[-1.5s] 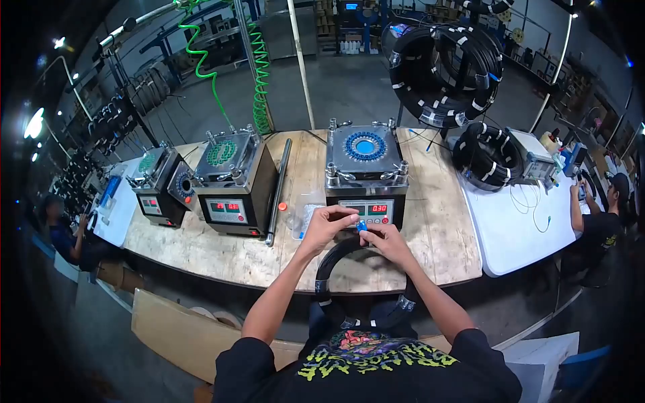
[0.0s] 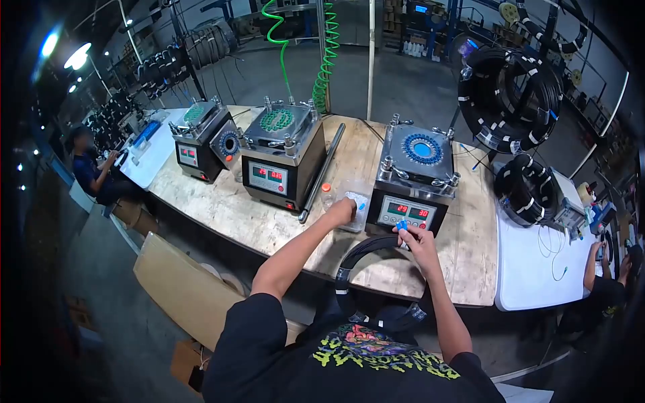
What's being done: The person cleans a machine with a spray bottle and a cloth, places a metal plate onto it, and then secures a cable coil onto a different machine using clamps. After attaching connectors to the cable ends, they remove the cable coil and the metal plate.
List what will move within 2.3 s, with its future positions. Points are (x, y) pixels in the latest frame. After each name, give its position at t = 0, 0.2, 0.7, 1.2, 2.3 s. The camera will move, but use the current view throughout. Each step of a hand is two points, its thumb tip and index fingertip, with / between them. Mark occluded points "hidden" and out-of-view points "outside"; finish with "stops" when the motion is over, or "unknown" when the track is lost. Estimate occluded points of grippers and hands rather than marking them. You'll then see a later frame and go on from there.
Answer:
small white dust cap: hidden hidden (369, 204) (398, 215) hidden
left hand: (350, 219)/(351, 215) (350, 217)/(351, 215) (366, 204)/(368, 204) (393, 219)/(398, 211) (387, 223)/(392, 208)

